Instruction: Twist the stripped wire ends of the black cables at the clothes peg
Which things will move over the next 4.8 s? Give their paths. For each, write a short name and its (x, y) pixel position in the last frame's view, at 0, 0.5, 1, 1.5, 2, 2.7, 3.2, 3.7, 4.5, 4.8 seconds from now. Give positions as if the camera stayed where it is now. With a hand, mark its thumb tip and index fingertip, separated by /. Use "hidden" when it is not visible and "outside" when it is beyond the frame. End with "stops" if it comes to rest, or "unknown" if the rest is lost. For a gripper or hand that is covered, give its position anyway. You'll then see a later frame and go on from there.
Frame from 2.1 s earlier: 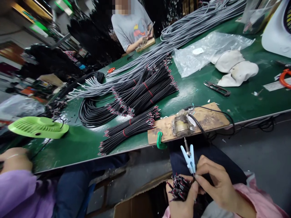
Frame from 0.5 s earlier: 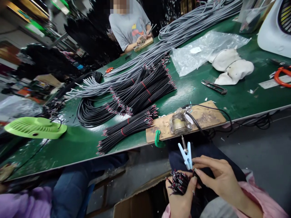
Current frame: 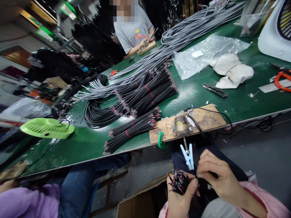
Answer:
bundle of black cables: (181, 182) (174, 189) (174, 181) (176, 184) (179, 183) (176, 181) (176, 181) (170, 186) (175, 183) (183, 182)
left hand: (196, 179)/(193, 182) (194, 181)/(190, 181) (193, 172)/(189, 174) (192, 182)/(191, 183) (195, 182)/(189, 183) (191, 176)/(191, 179) (193, 181)/(192, 183) (190, 178)/(188, 178) (191, 176)/(192, 183) (195, 179)/(187, 177)
right hand: (197, 172)/(199, 180) (191, 147)/(183, 159) (189, 144)/(185, 158) (192, 170)/(190, 173) (195, 176)/(195, 182) (195, 169)/(198, 177) (196, 175)/(195, 181) (189, 148)/(180, 157) (193, 164)/(194, 169) (193, 173)/(192, 179)

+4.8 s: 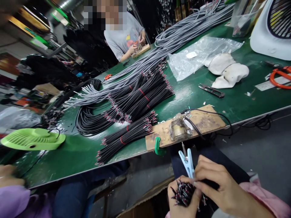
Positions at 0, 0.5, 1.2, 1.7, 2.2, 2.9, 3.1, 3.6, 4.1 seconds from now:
bundle of black cables: (184, 193) (181, 191) (178, 202) (175, 191) (176, 192) (181, 196) (181, 194) (175, 197) (175, 191)
left hand: (197, 187)/(188, 185) (195, 186)/(188, 189) (198, 193)/(194, 194) (194, 182)/(192, 183) (194, 187)/(195, 191) (196, 192)/(191, 194) (197, 192)/(192, 190) (195, 188)/(191, 187) (194, 185)/(192, 185)
right hand: (194, 182)/(193, 189) (196, 182)/(195, 188) (194, 167)/(194, 174) (187, 150)/(183, 165) (193, 170)/(195, 175) (196, 180)/(194, 187) (196, 180)/(197, 189) (184, 153)/(183, 163) (186, 154)/(187, 164)

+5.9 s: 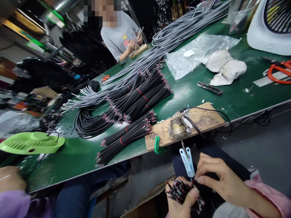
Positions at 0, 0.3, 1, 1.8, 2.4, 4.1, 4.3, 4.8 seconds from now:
bundle of black cables: (180, 191) (183, 192) (177, 199) (181, 191) (180, 192) hidden (174, 192) (176, 192)
left hand: (194, 189)/(187, 189) (196, 190)/(190, 191) (195, 187)/(191, 188) (197, 185)/(195, 189) (193, 185)/(191, 189) unknown
right hand: (194, 177)/(198, 186) (195, 178)/(198, 188) (183, 152)/(190, 162) (195, 170)/(198, 174) (196, 174)/(199, 182) unknown

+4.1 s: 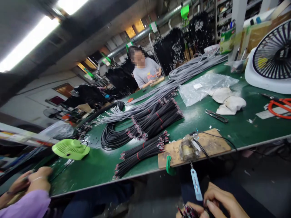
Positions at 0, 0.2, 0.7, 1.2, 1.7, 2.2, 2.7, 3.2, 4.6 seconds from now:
bundle of black cables: hidden outside (183, 217) (183, 217) (182, 217) (185, 217) (179, 212) (181, 211) outside

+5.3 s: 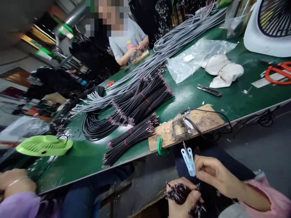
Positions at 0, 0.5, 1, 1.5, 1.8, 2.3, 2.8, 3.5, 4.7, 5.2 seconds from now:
bundle of black cables: (179, 193) (174, 191) (176, 191) (187, 191) (184, 193) (182, 194) (184, 194) (183, 191) hidden (179, 189)
left hand: (196, 191)/(192, 188) (194, 181)/(192, 182) (197, 181)/(195, 183) (201, 185)/(197, 187) (200, 187)/(194, 194) (198, 189)/(193, 189) (201, 191)/(195, 192) (199, 188)/(195, 191) unknown
right hand: (195, 172)/(198, 179) (187, 150)/(182, 163) (195, 146)/(190, 162) (195, 177)/(197, 184) (196, 178)/(197, 183) (198, 178)/(197, 185) (199, 179)/(195, 184) (196, 179)/(194, 184) (187, 148)/(183, 160) (195, 152)/(192, 159)

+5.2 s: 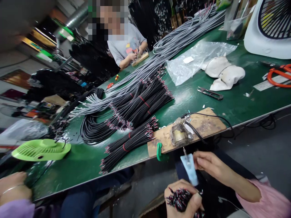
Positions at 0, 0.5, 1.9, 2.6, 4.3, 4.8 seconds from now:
bundle of black cables: (180, 199) (186, 198) (176, 194) (187, 197) (175, 199) (177, 200)
left hand: (198, 195)/(195, 196) (201, 192)/(194, 193) (194, 190)/(192, 192) (199, 190)/(191, 187) (196, 193)/(191, 191) (196, 195)/(195, 196)
right hand: (196, 159)/(193, 166) (196, 185)/(200, 192) (191, 155)/(182, 170) (195, 187)/(197, 193) (189, 158)/(185, 171) (195, 155)/(190, 169)

